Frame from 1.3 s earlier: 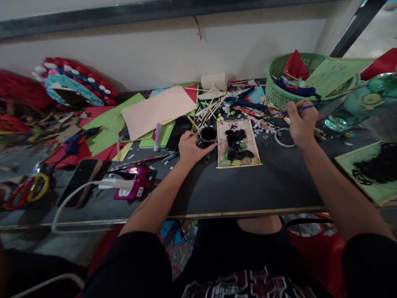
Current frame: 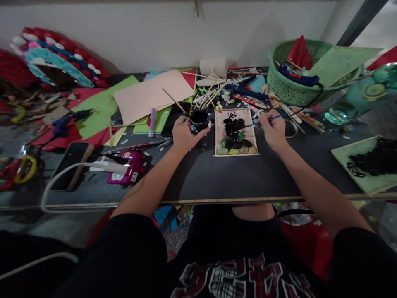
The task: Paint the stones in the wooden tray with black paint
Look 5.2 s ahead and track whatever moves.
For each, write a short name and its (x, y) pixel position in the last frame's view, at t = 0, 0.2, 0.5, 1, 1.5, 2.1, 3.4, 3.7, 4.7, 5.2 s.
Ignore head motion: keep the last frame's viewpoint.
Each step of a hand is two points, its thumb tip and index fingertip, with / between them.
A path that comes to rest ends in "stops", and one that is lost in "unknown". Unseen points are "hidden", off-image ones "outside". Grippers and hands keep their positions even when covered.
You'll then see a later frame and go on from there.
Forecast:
blue-handled paintbrush: (262, 121) (262, 119) (256, 122) (253, 124) (260, 119) (262, 119) (264, 119) (262, 119) (259, 122) (260, 122)
small cup of black paint: (199, 120) (198, 119) (201, 121) (202, 121) (204, 122) (206, 126) stops
thin wooden stick: (177, 103) (176, 101) (184, 103) (187, 103) (190, 105) (192, 114) (193, 114) stops
right hand: (259, 114)/(262, 124) (265, 109)/(265, 120) (248, 116)/(254, 126) (245, 119)/(252, 128) (257, 112)/(260, 123) (262, 109)/(267, 122) (262, 109)/(267, 121) (263, 110)/(268, 122) (257, 119)/(258, 126) (256, 118)/(261, 126)

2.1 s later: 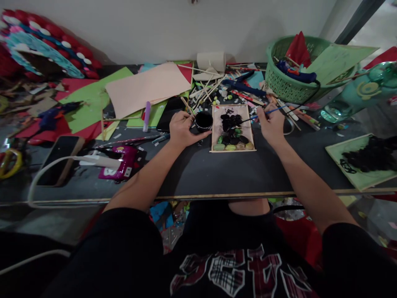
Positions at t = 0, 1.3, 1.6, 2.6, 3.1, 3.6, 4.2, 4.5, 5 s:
thin wooden stick: (189, 108) (189, 108) (190, 109) (193, 109) (192, 109) (195, 114) (194, 114) (195, 114) (199, 122)
left hand: (208, 133)/(196, 123) (209, 132)/(194, 126) (209, 132)/(194, 126) (210, 132)/(195, 127) (210, 133)/(195, 127) (211, 133)/(198, 125) (211, 133)/(196, 124) (211, 132)/(197, 123) (213, 135)/(203, 118)
right hand: (259, 105)/(264, 118) (260, 104)/(265, 117) (260, 105)/(265, 118) (255, 114)/(255, 122) (253, 114)/(259, 122) (258, 113)/(260, 122) (252, 117)/(254, 124) (251, 118)/(254, 125) (265, 118)/(264, 123)

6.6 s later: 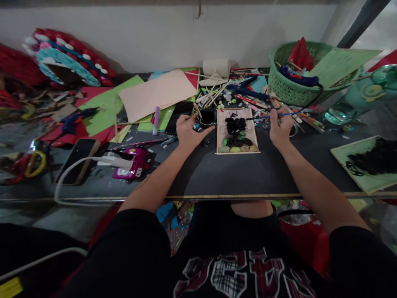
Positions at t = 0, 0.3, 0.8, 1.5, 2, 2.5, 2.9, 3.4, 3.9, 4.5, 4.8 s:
blue-handled paintbrush: (274, 116) (266, 121) (264, 121) (263, 123) (264, 123) (263, 122) (267, 120) (268, 118) (266, 120) (265, 120) (263, 122)
right hand: (273, 110)/(270, 120) (267, 114)/(265, 125) (264, 116)/(264, 126) (261, 119)/(262, 127) (263, 118)/(262, 126) (263, 117)/(262, 127) (267, 113)/(264, 121) (268, 112)/(265, 117) (267, 112)/(267, 121) (266, 113)/(265, 121) (264, 116)/(263, 123)

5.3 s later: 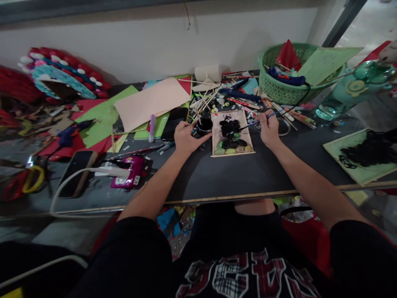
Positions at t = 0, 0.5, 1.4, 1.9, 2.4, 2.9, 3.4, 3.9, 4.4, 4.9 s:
right hand: (262, 113)/(260, 121) (261, 116)/(258, 122) (253, 121)/(254, 127) (257, 117)/(255, 125) (254, 119)/(255, 125) (263, 113)/(260, 122) (259, 113)/(258, 122) (262, 112)/(258, 120) (255, 113)/(255, 123) (255, 115)/(256, 126)

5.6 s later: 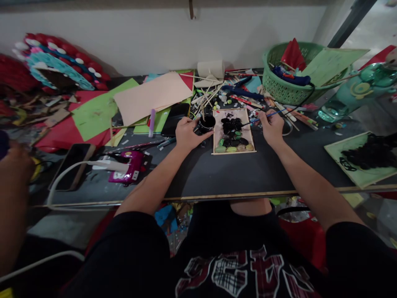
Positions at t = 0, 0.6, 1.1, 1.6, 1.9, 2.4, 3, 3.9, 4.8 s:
blue-handled paintbrush: (260, 118) (254, 121) (252, 122) (257, 121) (258, 120) (253, 132) (242, 137) (263, 122) (259, 115)
small cup of black paint: (207, 123) (207, 123) (208, 123) (208, 124) (208, 124) (216, 131) (216, 132) (215, 130) (201, 120)
thin wooden stick: (203, 112) (204, 111) (204, 111) (205, 111) (204, 114) (218, 141) (222, 142) (214, 126) (181, 100)
left hand: (213, 132)/(200, 124) (214, 133)/(201, 122) (213, 133)/(201, 123) (214, 133)/(201, 122) (214, 133)/(201, 120) (218, 138)/(210, 121) (218, 139)/(213, 122) (219, 138)/(211, 123) (210, 128)/(193, 131)
right hand: (259, 111)/(261, 120) (251, 117)/(253, 123) (246, 118)/(249, 128) (254, 115)/(255, 125) (256, 113)/(257, 123) (248, 130)/(249, 132) (234, 135)/(237, 137) (260, 117)/(260, 122) (261, 111)/(255, 116)

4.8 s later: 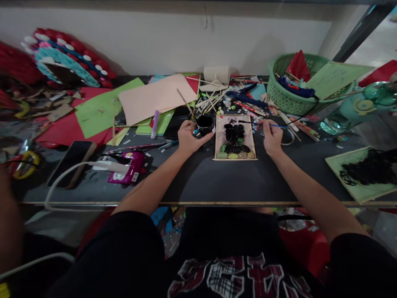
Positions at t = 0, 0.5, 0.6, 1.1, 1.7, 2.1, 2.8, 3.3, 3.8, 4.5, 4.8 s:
blue-handled paintbrush: (263, 124) (270, 126) (269, 127) (261, 130) (259, 130) (259, 131) (259, 133) (257, 134) (255, 134) (259, 129) (259, 130)
small cup of black paint: (204, 125) (205, 124) (205, 125) (206, 126) (208, 127) (209, 127) (211, 128) stops
thin wooden stick: (187, 104) (189, 106) (189, 106) (194, 111) (196, 112) (197, 110) (204, 115) stops
left hand: (213, 133)/(195, 135) (213, 132)/(195, 135) (213, 133)/(196, 135) (214, 135)/(198, 133) (214, 136)/(199, 133) (216, 137)/(200, 133) (217, 138)/(203, 134) stops
right hand: (265, 121)/(258, 124) (271, 120)/(263, 126) (270, 122)/(261, 129) (261, 125)/(254, 134) (260, 125)/(254, 133) (260, 126)/(253, 134) (257, 128)/(251, 137) (249, 132)/(246, 140) (246, 133)/(244, 139) (256, 125)/(251, 135) (260, 123)/(255, 131)

